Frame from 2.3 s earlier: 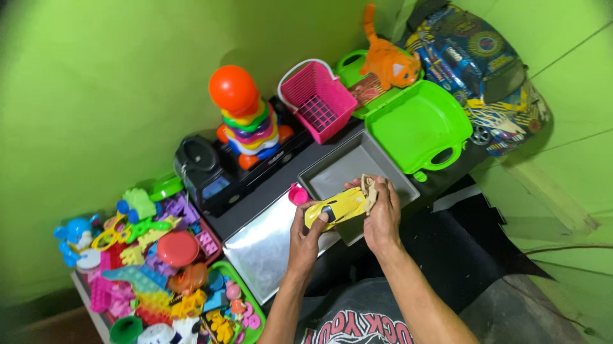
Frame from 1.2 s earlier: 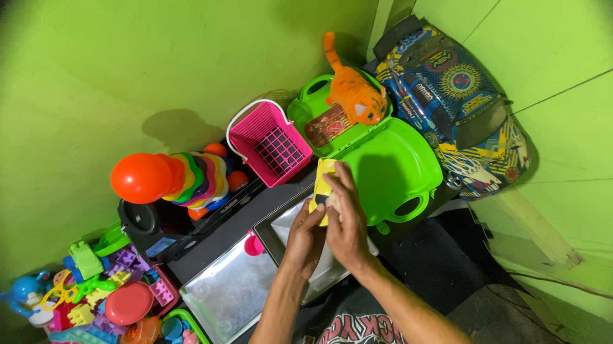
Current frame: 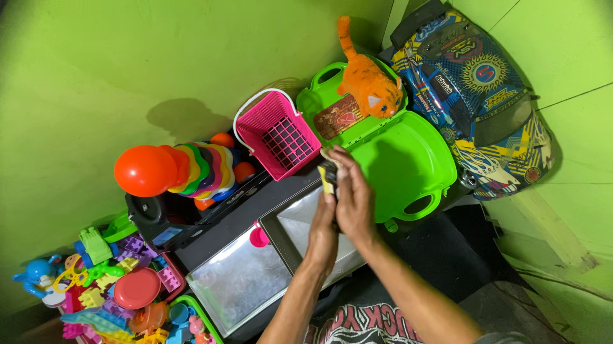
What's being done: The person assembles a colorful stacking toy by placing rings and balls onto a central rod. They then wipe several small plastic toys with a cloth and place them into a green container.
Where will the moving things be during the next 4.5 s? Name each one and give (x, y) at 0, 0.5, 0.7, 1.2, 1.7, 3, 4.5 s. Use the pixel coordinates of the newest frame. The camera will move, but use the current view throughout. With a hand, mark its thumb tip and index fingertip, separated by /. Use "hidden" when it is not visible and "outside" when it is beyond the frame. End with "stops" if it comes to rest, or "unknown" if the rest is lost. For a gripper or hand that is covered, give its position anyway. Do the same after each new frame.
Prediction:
yellow toy car: (329, 182) (340, 180) (351, 185) (371, 178) (364, 174) (362, 179) (362, 179)
beige wiping cloth: (332, 159) (363, 210) (384, 199) hidden hidden (200, 300) (165, 331)
orange translucent ring teether: (150, 318) (150, 318) (150, 318) (150, 318) (150, 318) (151, 316) (176, 312)
left hand: (327, 196)/(335, 180) (342, 196)/(328, 169) (351, 207)/(344, 172) (355, 198)/(343, 162) (355, 205)/(348, 179) (160, 337)/(138, 332) outside/(138, 325)
right hand: (343, 168)/(332, 155) (377, 186)/(372, 179) (362, 205)/(372, 167) (373, 198)/(396, 181) (367, 198)/(389, 176) (201, 308)/(196, 286) (158, 334)/(157, 324)

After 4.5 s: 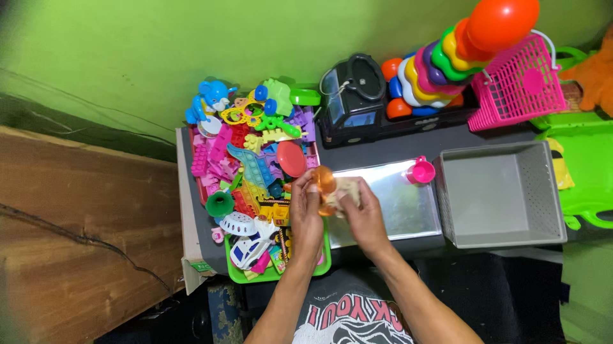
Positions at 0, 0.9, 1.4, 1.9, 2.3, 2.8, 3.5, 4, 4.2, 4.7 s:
beige wiping cloth: (345, 193) (350, 191) (354, 210) (384, 201) (389, 180) (430, 176) (527, 180) (558, 157) (568, 154) (553, 118)
orange translucent ring teether: (325, 189) (347, 193) (359, 195) (353, 202) (386, 211) (447, 223) outside outside outside outside
left hand: (313, 186)/(316, 175) (315, 175)/(341, 166) (344, 188)/(356, 170) (327, 178)/(336, 175) (359, 192)/(363, 195) (410, 216)/(412, 205) (502, 163)/(494, 147) (517, 152)/(502, 136) (512, 149)/(493, 137) (541, 154)/(527, 147)
right hand: (339, 191)/(336, 183) (347, 198)/(347, 181) (343, 203)/(336, 191) (393, 187)/(381, 187) (379, 180)/(375, 179) (432, 175)/(432, 176) (536, 162)/(514, 166) (560, 139)/(539, 144) (590, 138)/(570, 131) (564, 102)/(551, 110)

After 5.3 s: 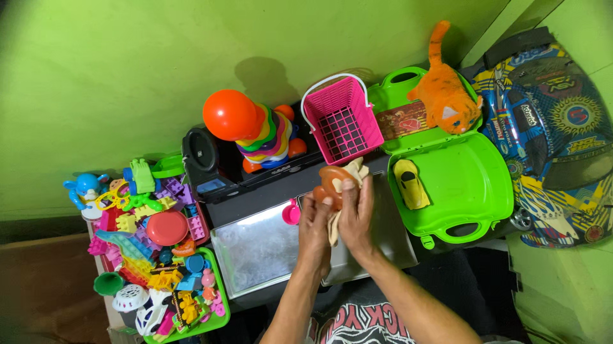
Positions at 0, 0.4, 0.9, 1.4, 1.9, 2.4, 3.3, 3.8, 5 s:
beige wiping cloth: (351, 183) (377, 183) (365, 187) (363, 196) (334, 204) (370, 183) (384, 173) (279, 211) (178, 252)
orange translucent ring teether: (333, 186) (325, 196) (338, 203) (345, 216) (315, 182) (347, 141) (354, 140) (381, 133) (381, 133)
coral red round toy dish: (168, 227) (168, 227) (168, 227) (168, 227) (168, 227) (168, 227) (168, 227) (168, 227) (192, 263)
left hand: (331, 198)/(328, 189) (327, 205)/(323, 195) (325, 205)/(339, 202) (332, 213)/(349, 215) (310, 194)/(312, 193) (334, 150)/(328, 134) (354, 121)/(356, 105) (287, 225)/(281, 212) (186, 271)/(180, 264)
right hand: (346, 180)/(344, 175) (399, 157)/(377, 160) (369, 154)/(351, 165) (373, 158)/(354, 169) (333, 198)/(335, 191) (370, 176)/(370, 172) (383, 171)/(390, 150) (283, 216)/(274, 205) (176, 256)/(178, 241)

